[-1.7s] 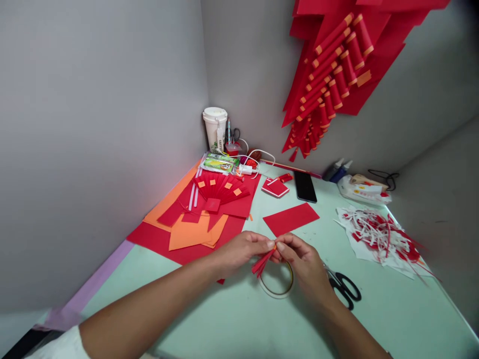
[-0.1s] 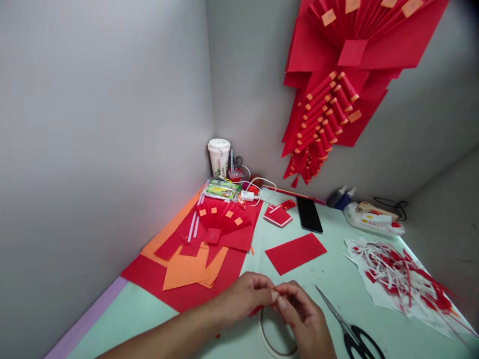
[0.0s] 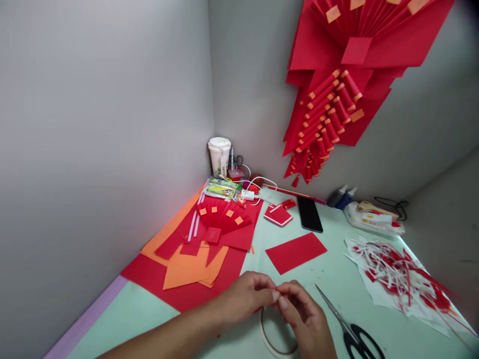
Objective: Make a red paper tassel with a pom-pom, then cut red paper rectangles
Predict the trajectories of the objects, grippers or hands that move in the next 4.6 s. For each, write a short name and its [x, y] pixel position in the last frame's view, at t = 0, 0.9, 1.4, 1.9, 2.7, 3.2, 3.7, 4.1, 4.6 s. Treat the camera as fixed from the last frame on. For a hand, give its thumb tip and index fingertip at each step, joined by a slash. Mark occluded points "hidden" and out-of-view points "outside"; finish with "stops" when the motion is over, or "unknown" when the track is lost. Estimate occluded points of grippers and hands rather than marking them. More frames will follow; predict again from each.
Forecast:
red paper tassel: [263, 304] [265, 276] [248, 257] [245, 269] [244, 244] [265, 268] [260, 269] [255, 264] [247, 260]
roll of double-sided tape: [280, 332] [274, 324] [278, 337] [282, 343] [277, 292] [278, 305] [283, 314] [281, 329] [275, 314]
left hand: [281, 296]/[280, 303] [272, 263]/[273, 277] [252, 243]/[257, 256] [256, 255]/[260, 265] [250, 230]/[252, 235] [275, 278]/[274, 286] [272, 254]/[272, 262] [263, 244]/[267, 252] [256, 237]/[259, 245]
right hand: [280, 294]/[275, 294] [267, 306]/[263, 311] [270, 306]/[265, 306] [267, 305]/[262, 294] [267, 252]/[265, 256] [266, 255]/[268, 261] [276, 268]/[277, 273] [264, 289]/[267, 284] [275, 282]/[282, 294]

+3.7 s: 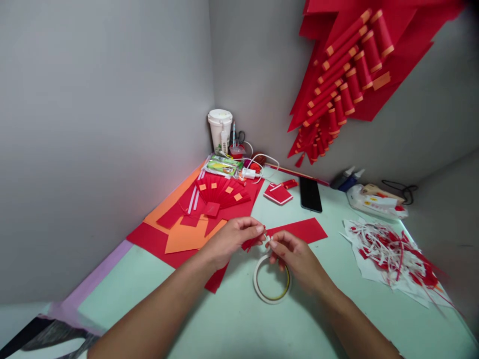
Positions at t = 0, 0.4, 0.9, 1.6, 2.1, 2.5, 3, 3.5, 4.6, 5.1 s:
red paper tassel: [253, 240] [248, 235] [240, 231] [249, 240] [249, 243] [251, 244] [249, 244] [250, 245] [249, 246] [246, 243]
roll of double-sided tape: [272, 279] [270, 290] [268, 283] stops
magenta yarn ball: hidden hidden hidden hidden hidden hidden hidden hidden [247, 157] [267, 148]
left hand: [265, 227]/[265, 234] [257, 218]/[260, 226] [250, 210]/[253, 218] [259, 221]/[259, 232] [260, 224]/[260, 234] [262, 226]/[261, 235] [260, 224]/[261, 234] [260, 225]/[261, 234] [259, 226]/[258, 236] [257, 222]/[259, 233]
right hand: [268, 240]/[270, 245] [256, 257]/[259, 254] [266, 253]/[273, 262] [263, 161]/[262, 161] unknown

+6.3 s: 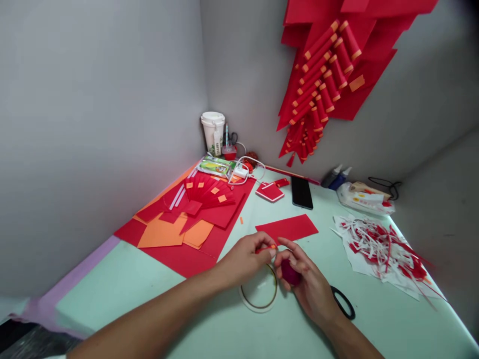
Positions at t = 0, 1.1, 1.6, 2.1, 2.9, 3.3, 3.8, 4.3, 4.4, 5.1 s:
red paper tassel: [267, 247] [267, 251] [275, 254] [274, 258] [273, 257] [274, 257] [273, 259] stops
magenta yarn ball: [291, 271] [294, 285] [323, 273] [320, 276] [316, 277] [316, 278] [313, 276] [315, 279] stops
left hand: [280, 252]/[276, 252] [284, 261]/[275, 263] [284, 258]/[290, 258] [286, 266]/[287, 262] [285, 266]/[287, 263] [285, 266]/[287, 264] [285, 266]/[287, 264] [287, 268]/[289, 266] [287, 268]/[289, 266] [288, 267]/[293, 262]
right hand: [291, 257]/[280, 241] [281, 265]/[277, 268] [301, 259]/[297, 260] [301, 264]/[296, 267] [298, 267]/[294, 272] [297, 267]/[291, 269] [296, 267]/[292, 262] [299, 269]/[293, 270] stops

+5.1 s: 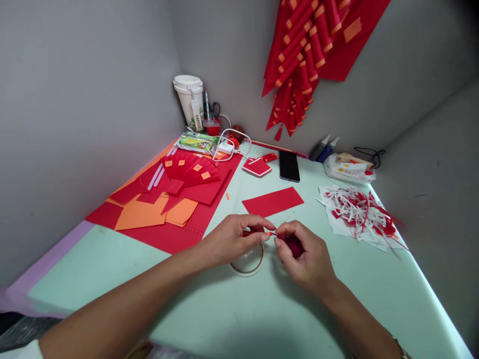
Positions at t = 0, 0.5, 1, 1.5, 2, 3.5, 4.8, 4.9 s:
red paper tassel: [257, 233] [259, 233] [259, 234] [260, 232] [262, 234] [264, 241] [245, 221] [243, 222]
left hand: [270, 236]/[276, 231] [269, 237]/[274, 238] [269, 239]/[273, 240] [270, 238]/[272, 240] [271, 239]/[274, 238] [267, 245]/[272, 247] [246, 219]/[248, 220] [246, 220]/[247, 222]
right hand: [280, 241]/[278, 238] [280, 241]/[278, 241] [282, 241]/[276, 237] [283, 240]/[279, 242] [282, 241]/[280, 241] [282, 226]/[272, 235] [256, 222]/[254, 207] [251, 226]/[251, 214]

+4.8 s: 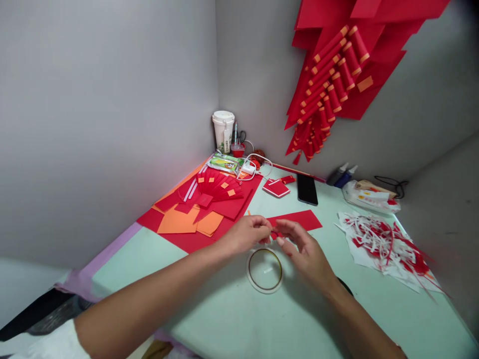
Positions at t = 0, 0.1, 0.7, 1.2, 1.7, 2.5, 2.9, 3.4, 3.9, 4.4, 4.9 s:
red paper tassel: [270, 235] [269, 237] [267, 244] [264, 242] [259, 237] [261, 240] [260, 240] [261, 242] [262, 242] [265, 244] [267, 246]
black-handled scissors: [342, 284] [342, 284] [342, 284] [327, 276] [328, 280] [334, 280] stops
left hand: [272, 233]/[274, 235] [272, 235]/[272, 237] [276, 244]/[271, 245] [273, 241]/[268, 242] [267, 233]/[264, 236] [268, 240]/[266, 242] [270, 243]/[267, 242] [271, 246]/[272, 242] [271, 247]/[273, 244] stops
right hand: [280, 238]/[278, 224] [276, 241]/[275, 230] [279, 242]/[275, 244] [325, 282]/[324, 264] [326, 290]/[322, 274] [283, 248]/[279, 250] [283, 248]/[278, 247] [284, 248]/[279, 249] [284, 248]/[279, 252] [283, 246]/[277, 246] [281, 250]/[275, 250]

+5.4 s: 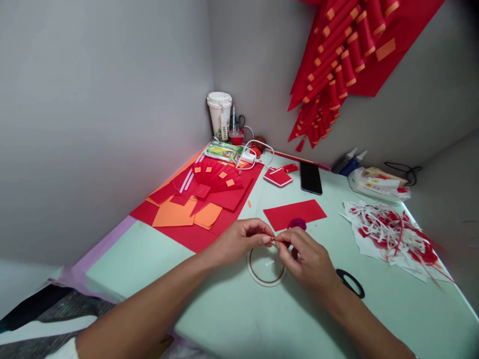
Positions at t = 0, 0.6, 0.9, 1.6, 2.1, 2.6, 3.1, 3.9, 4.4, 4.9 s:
black-handled scissors: [344, 279] [344, 279] [344, 279] [336, 278] [345, 273] [328, 251] [310, 267] stops
left hand: [274, 240]/[274, 239] [273, 239]/[274, 240] [273, 237]/[273, 239] [273, 236]/[271, 238] [273, 235]/[272, 237] [273, 233]/[270, 235] [271, 230]/[270, 232] [271, 231]/[270, 233] [272, 232]/[270, 234] [273, 235]/[273, 237]
right hand: [283, 243]/[276, 244] [281, 245]/[277, 244] [282, 249]/[281, 224] [355, 301]/[337, 275] [374, 281]/[339, 262] [323, 253]/[323, 249] [318, 274]/[317, 279] [310, 273]/[311, 283] stops

